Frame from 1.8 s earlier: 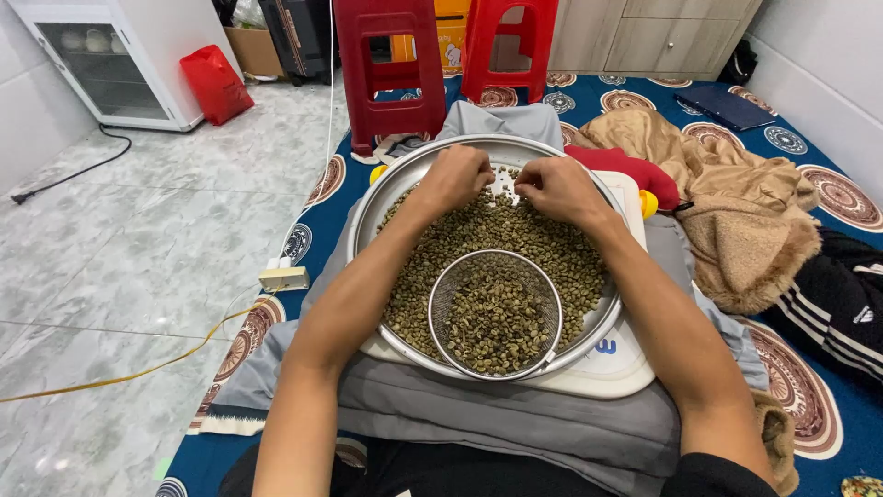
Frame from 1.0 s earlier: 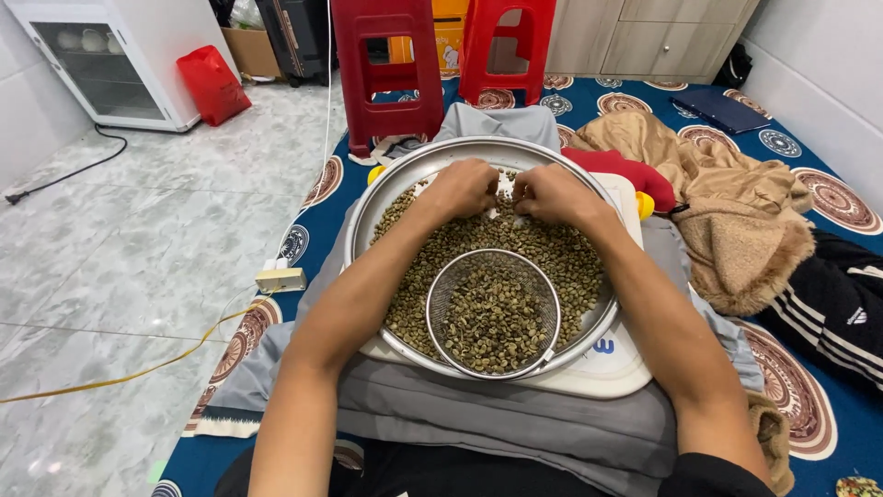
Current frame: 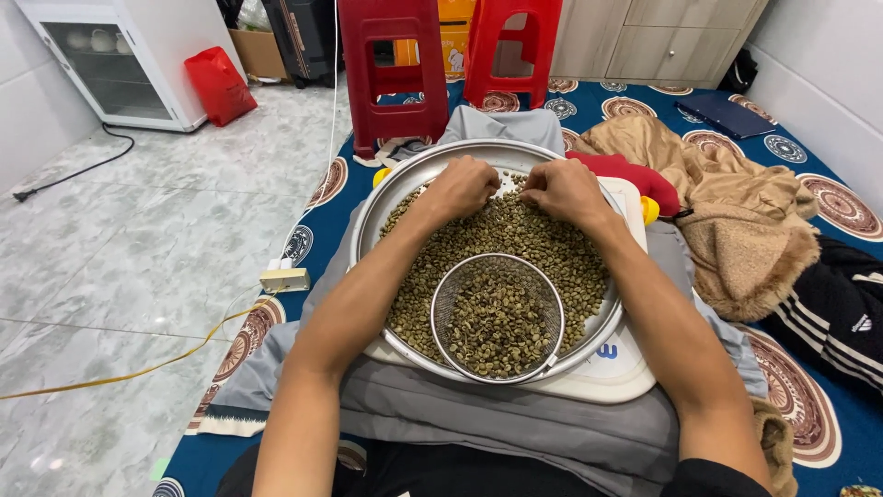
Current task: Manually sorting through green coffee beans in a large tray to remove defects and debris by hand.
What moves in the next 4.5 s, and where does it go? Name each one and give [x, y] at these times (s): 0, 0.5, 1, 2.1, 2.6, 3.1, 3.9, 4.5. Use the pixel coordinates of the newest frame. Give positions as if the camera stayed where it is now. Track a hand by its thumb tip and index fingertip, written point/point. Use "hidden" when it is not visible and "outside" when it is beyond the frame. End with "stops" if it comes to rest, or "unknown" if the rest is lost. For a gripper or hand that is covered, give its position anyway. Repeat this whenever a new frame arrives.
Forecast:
right hand: [526, 198]/[526, 193] [514, 209]/[509, 201] [525, 196]/[527, 192] [526, 205]/[518, 198] [511, 208]/[511, 199] [518, 201]/[524, 198] [520, 193]/[526, 192] [524, 193]/[524, 191]

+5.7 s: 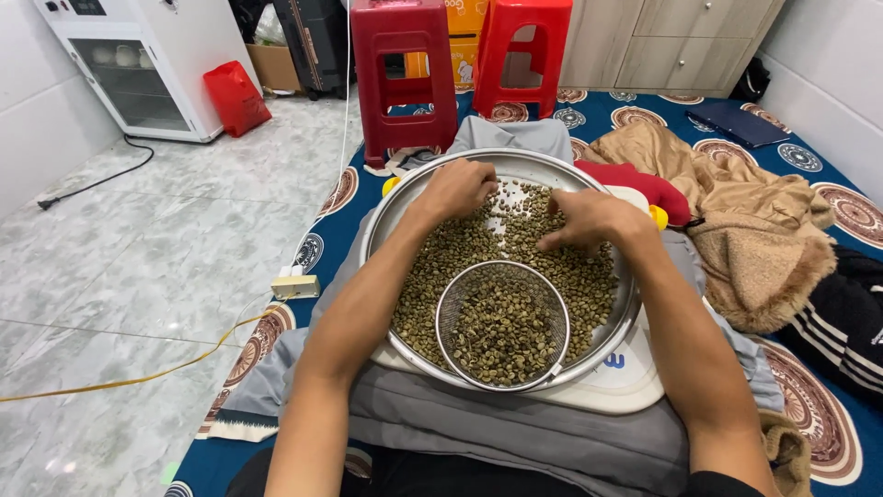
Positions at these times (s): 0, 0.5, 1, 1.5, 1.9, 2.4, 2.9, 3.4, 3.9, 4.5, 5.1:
small round metal mesh sieve: [502, 324] [502, 324] [502, 324] [502, 324] [502, 324] [502, 324] [502, 324] [502, 324] [502, 324] [519, 271] [572, 203]
left hand: [495, 187]/[491, 187] [494, 193]/[500, 194] [508, 205]/[505, 201] [508, 202]/[517, 195] [511, 194]/[516, 193] [508, 208]/[513, 207] [528, 276]/[530, 277] [474, 263]/[476, 235] [483, 245]/[486, 243] [444, 354]/[468, 370] [501, 239]/[534, 236]
right hand: [539, 249]/[556, 220] [535, 189]/[535, 191] [536, 199]/[538, 197] [552, 247]/[554, 246] [535, 228]/[544, 227] [544, 215]/[542, 212] [547, 207]/[545, 204] [527, 213]/[528, 213] [545, 245]/[538, 244] [555, 232]/[550, 238] [612, 183]/[605, 195]

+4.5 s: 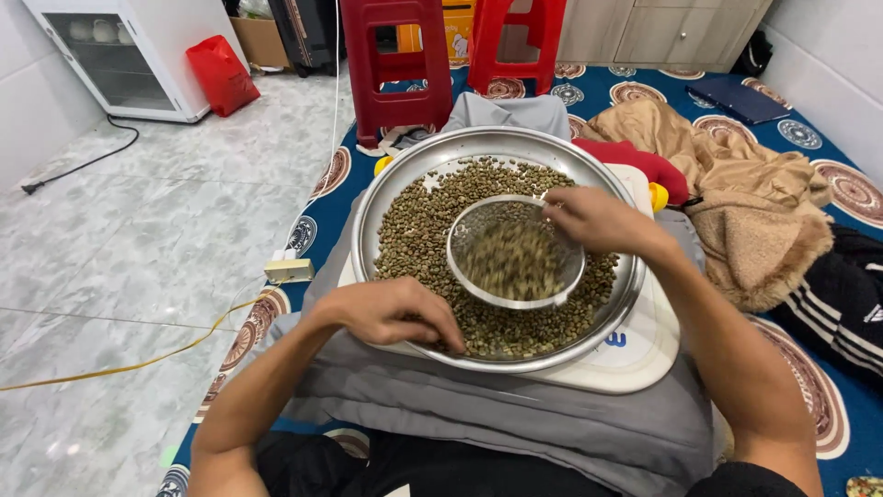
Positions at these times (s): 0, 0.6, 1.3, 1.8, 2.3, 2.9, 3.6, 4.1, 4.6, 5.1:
small round metal mesh sieve: [515, 253] [569, 183] [574, 182] [514, 282] [488, 311] stops
left hand: [438, 336]/[462, 352] [496, 220]/[530, 217] [521, 297]/[568, 271] [523, 177]/[545, 149] [438, 194]/[465, 195] [481, 180]/[474, 176] [481, 176]/[478, 174] [492, 217]/[495, 208] [483, 201]/[488, 201] [504, 213]/[506, 211]
right hand: [551, 213]/[546, 219] [610, 162]/[602, 174] [614, 165]/[597, 174] [556, 248]/[558, 261] [571, 294]/[568, 323] [514, 163]/[511, 151] [517, 185]/[520, 184] [505, 230]/[508, 210] [519, 195]/[516, 193] [526, 200]/[520, 197]

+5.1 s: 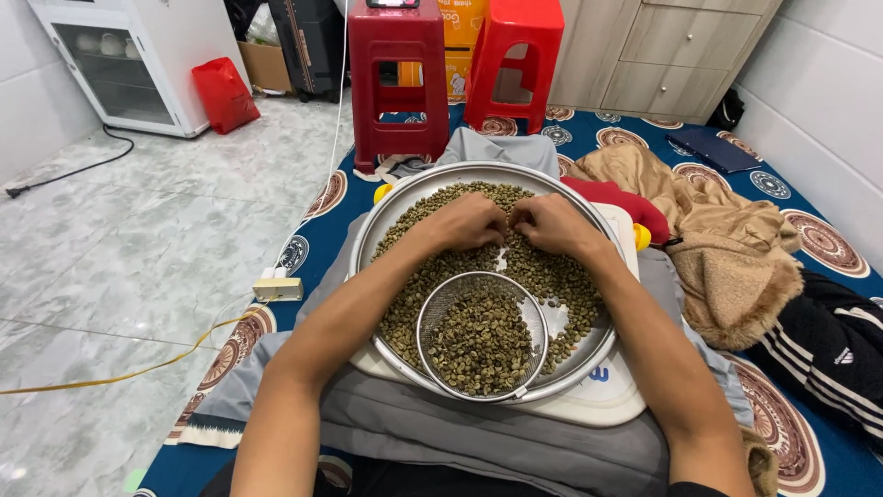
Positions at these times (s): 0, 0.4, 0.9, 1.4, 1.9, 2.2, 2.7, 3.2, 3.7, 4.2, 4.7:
left hand: [499, 240]/[502, 238] [495, 220]/[493, 219] [508, 242]/[500, 248] [488, 260]/[503, 229] [489, 228]/[492, 224] [489, 224]/[488, 222] [483, 214]/[482, 214] [504, 223]/[499, 231] [509, 268]/[518, 243] [491, 216]/[489, 215] [483, 200]/[489, 202]
right hand: [521, 228]/[516, 225] [518, 227]/[518, 226] [496, 275]/[506, 275] [519, 264]/[509, 245] [513, 219]/[505, 215] [511, 219]/[504, 217] [510, 221]/[512, 219] [516, 246]/[523, 250] [529, 251]/[530, 250] [519, 220]/[528, 219] [525, 211]/[523, 207]

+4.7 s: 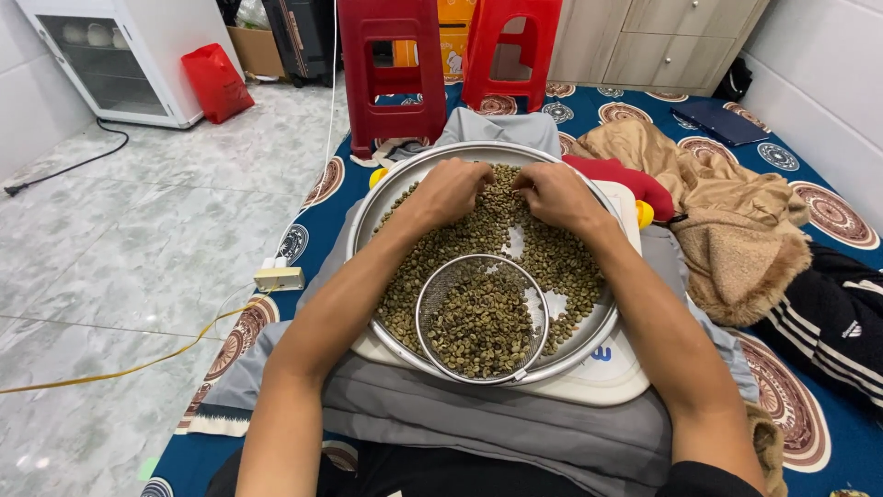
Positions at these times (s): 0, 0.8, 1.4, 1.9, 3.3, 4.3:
left hand: [479, 183]/[486, 184] [473, 190]/[465, 191] [479, 194]/[480, 194] [457, 180]/[459, 184] [466, 194]/[470, 191] [493, 275]/[506, 270]
right hand: [523, 192]/[521, 189] [510, 192]/[505, 190] [519, 196]/[525, 191] [519, 194]/[526, 190] [505, 196]/[505, 194] [476, 209]/[488, 213]

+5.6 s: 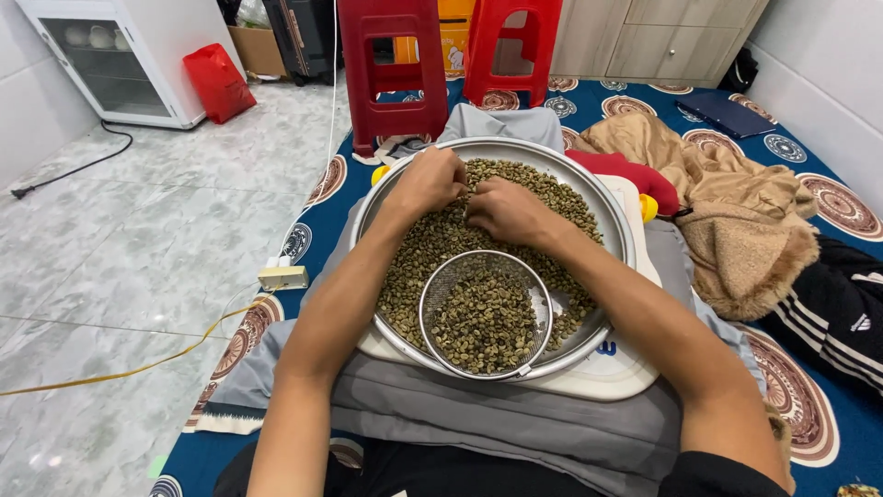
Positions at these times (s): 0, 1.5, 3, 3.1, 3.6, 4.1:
left hand: [461, 191]/[463, 191] [460, 208]/[460, 208] [455, 201]/[459, 201] [457, 208]/[460, 206] [466, 211]/[468, 208] [492, 237]/[492, 237]
right hand: [469, 223]/[470, 214] [488, 197]/[490, 191] [473, 210]/[481, 206] [476, 196]/[486, 199] [483, 265]/[484, 272] [494, 197]/[492, 198]

